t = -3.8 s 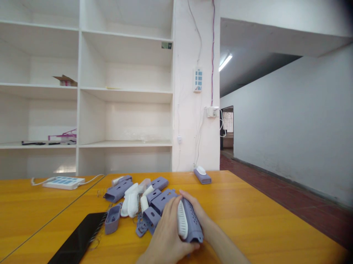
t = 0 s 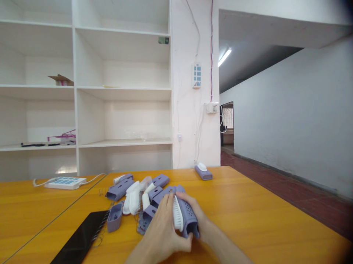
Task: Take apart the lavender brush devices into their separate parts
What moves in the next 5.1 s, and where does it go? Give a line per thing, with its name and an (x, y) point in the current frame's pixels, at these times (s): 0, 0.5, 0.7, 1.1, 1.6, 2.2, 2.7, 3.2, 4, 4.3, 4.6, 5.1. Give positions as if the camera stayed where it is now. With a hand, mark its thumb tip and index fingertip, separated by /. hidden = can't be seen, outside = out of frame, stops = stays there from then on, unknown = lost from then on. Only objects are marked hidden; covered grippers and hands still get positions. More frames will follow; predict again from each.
lavender perforated housing: (188, 215) (189, 208) (190, 204) (196, 202) (201, 206) (187, 207) (181, 204) (174, 192) (184, 189) stops
white oval brush head: (178, 214) (180, 211) (183, 214) (181, 229) (186, 221) (169, 204) stops
lavender housing with white brush: (203, 172) (203, 172) (203, 172) (203, 172) (203, 172) (203, 172) (203, 172) (198, 171) (219, 203) (212, 212) (198, 218) (195, 222)
clear plastic cap: hidden hidden hidden hidden hidden hidden hidden hidden (202, 202) (192, 212) (179, 225) (178, 227)
lavender end cap: hidden hidden hidden hidden hidden hidden hidden hidden (233, 202) (225, 212) hidden hidden
left hand: (186, 236)/(181, 197) (194, 234)/(180, 193) (181, 200)/(176, 189) (184, 207)/(180, 200) (191, 236)/(192, 213) (195, 233)/(194, 208) (186, 222)/(189, 202) (196, 231)/(198, 216) (202, 214)/(199, 202) unknown
right hand: (178, 191)/(173, 199) (181, 189)/(176, 194) (180, 192)/(180, 185) (185, 190)/(186, 179) (198, 185)/(198, 186) (192, 186)/(185, 192) (203, 178)/(206, 175) (200, 177)/(204, 175) (233, 213)/(220, 192) (227, 233)/(210, 205) (205, 239)/(194, 198) (197, 248)/(193, 212)

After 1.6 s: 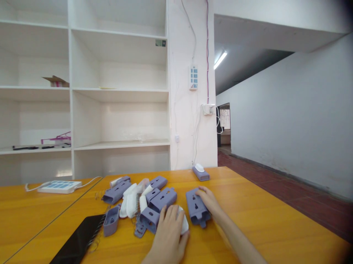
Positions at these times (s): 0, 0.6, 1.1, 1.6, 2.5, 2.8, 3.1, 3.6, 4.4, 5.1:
lavender perforated housing: (197, 207) (184, 208) (180, 206) (174, 195) (181, 191) stops
white oval brush head: (183, 222) (166, 206) (166, 206) (166, 206) (166, 206) (166, 206) (166, 206) (166, 206) (166, 206) (168, 195)
lavender housing with white brush: (201, 172) (201, 172) (201, 172) (195, 171) (215, 203) (208, 213) (195, 219) (192, 223) (202, 212) (201, 207)
clear plastic cap: hidden hidden hidden hidden (199, 203) (189, 213) (176, 227) (175, 228) (176, 211) (176, 201)
small white roller: hidden hidden hidden hidden hidden hidden hidden hidden (187, 215) (185, 208)
lavender end cap: hidden hidden hidden hidden (230, 201) (221, 212) hidden hidden (213, 211) (214, 206)
left hand: (188, 237)/(189, 214) (192, 234)/(191, 208) (183, 223)/(186, 203) (193, 232)/(195, 217) (199, 214)/(196, 203) unknown
right hand: (195, 186)/(195, 187) (189, 187)/(183, 193) (200, 179)/(203, 176) (197, 178)/(202, 175) (229, 213)/(217, 193) (223, 233)/(207, 205) (201, 239)/(191, 199) (194, 249)/(190, 213) (203, 230)/(199, 202) (207, 224)/(205, 200)

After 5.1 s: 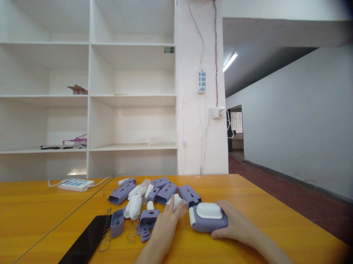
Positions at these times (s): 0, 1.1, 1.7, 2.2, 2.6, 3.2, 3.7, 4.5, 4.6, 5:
lavender housing with white brush: (210, 217) (206, 227) (206, 230) (208, 230) (220, 240) (209, 231) (209, 231) (212, 236) stops
small white roller: (192, 216) (191, 237) (191, 235) (193, 236) (196, 239) (196, 242) (193, 238) (195, 246) (195, 246) (190, 237)
lavender end cap: (224, 217) (227, 219) (229, 221) (229, 219) (247, 237) (230, 222) (231, 221) (235, 228) (234, 228) (233, 226)
left hand: (169, 219)/(183, 201) (196, 236)/(198, 236) (194, 234)/(197, 233) (197, 237)/(199, 234) (195, 235)/(198, 238) (200, 253)/(199, 244) (199, 246)/(195, 242) (199, 245)/(195, 246) (199, 244)/(195, 247) (192, 235)/(190, 227)
right hand: (216, 237)/(213, 210) (191, 234)/(186, 225) (191, 226)/(190, 225) (194, 223)/(192, 229) (197, 222)/(199, 231) (195, 223)/(194, 231) (197, 232)/(192, 229) (199, 236)/(197, 240) (200, 237)/(196, 240) (198, 234)/(193, 235)

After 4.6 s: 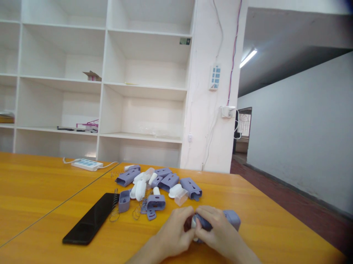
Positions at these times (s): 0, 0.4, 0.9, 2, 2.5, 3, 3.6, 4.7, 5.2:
lavender housing with white brush: (211, 224) (212, 224) (207, 222) (194, 208) (191, 200) (179, 205) (183, 201) (185, 224) (186, 226)
small white roller: (195, 229) (190, 221) hidden hidden hidden hidden hidden (169, 200) (169, 200)
lavender end cap: (233, 219) (233, 217) hidden (212, 214) (210, 212) (194, 219) (200, 213) (207, 219) (209, 221)
left hand: (199, 228)/(195, 229) (193, 219)/(191, 213) (172, 201)/(174, 193) (178, 216)/(185, 201) (181, 192)/(178, 186) (172, 185)/(174, 182) (181, 192)/(174, 180) (178, 207)/(186, 219) (178, 208)/(187, 220)
right hand: (200, 222)/(196, 224) (199, 220)/(194, 220) (200, 217)/(198, 209) (207, 222)/(204, 205) (209, 218)/(205, 203) (198, 222)/(195, 208) (202, 206)/(196, 210) (206, 211)/(194, 214) (206, 214)/(194, 214)

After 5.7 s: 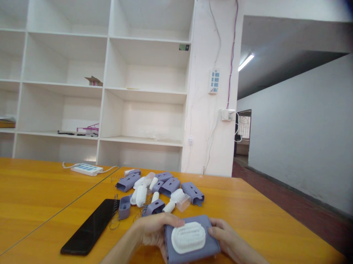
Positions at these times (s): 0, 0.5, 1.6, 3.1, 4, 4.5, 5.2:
lavender housing with white brush: (189, 239) (190, 241) (188, 243) (180, 236) (178, 236) (175, 223) (168, 214)
lavender end cap: (213, 235) (215, 239) (213, 241) (219, 230) (235, 225) (227, 220) (236, 227)
metal coil spring: hidden hidden hidden hidden (213, 226) (206, 214) (212, 226)
small lavender plate: hidden hidden hidden hidden (197, 228) (197, 211) (203, 223)
left hand: (181, 223)/(187, 233) (182, 222)/(190, 236) (180, 226)/(187, 236) (174, 219)/(180, 224) (177, 215)/(173, 222) (175, 195)/(173, 204) (200, 235)/(200, 228)
right hand: (209, 231)/(196, 229) (210, 232)/(194, 226) (210, 235)/(193, 229) (217, 222)/(210, 227) (227, 217)/(235, 226) (215, 214)/(210, 209) (207, 230)/(204, 225)

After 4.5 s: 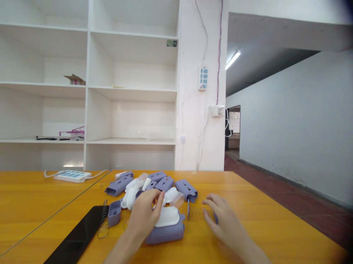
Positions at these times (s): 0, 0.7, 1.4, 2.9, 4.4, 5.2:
lavender housing with white brush: (166, 225) (159, 216) stops
lavender end cap: (216, 216) (225, 222) (225, 222) (220, 228) (187, 223) (183, 203)
metal coil spring: (198, 211) (204, 223) (199, 231) (212, 204) (203, 204) (195, 212)
small lavender plate: (189, 210) (195, 221) (189, 229) (180, 205) (180, 205) hidden
left hand: (165, 196)/(164, 205) (192, 234)/(192, 226) (194, 228)/(194, 231) (187, 234)/(187, 246) (185, 241)/(191, 225) (189, 245)/(195, 234)
right hand: (207, 210)/(202, 205) (199, 227)/(196, 223) (192, 236)/(194, 241) (214, 203)/(222, 218) (207, 208)/(203, 204) (204, 218)/(193, 210)

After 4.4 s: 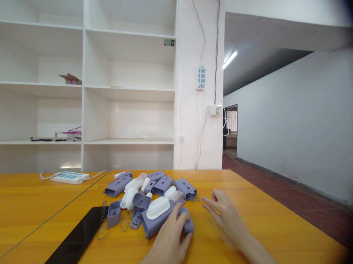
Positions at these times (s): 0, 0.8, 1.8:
lavender housing with white brush: (158, 214) (158, 214) (169, 205)
lavender end cap: (186, 221) (183, 202) hidden
metal coil spring: (202, 202) (194, 210) hidden
left hand: (185, 239)/(191, 223) (189, 242)/(195, 231) (172, 211)/(164, 193)
right hand: (206, 205)/(203, 202) (204, 215)/(193, 208) (184, 202)/(181, 197)

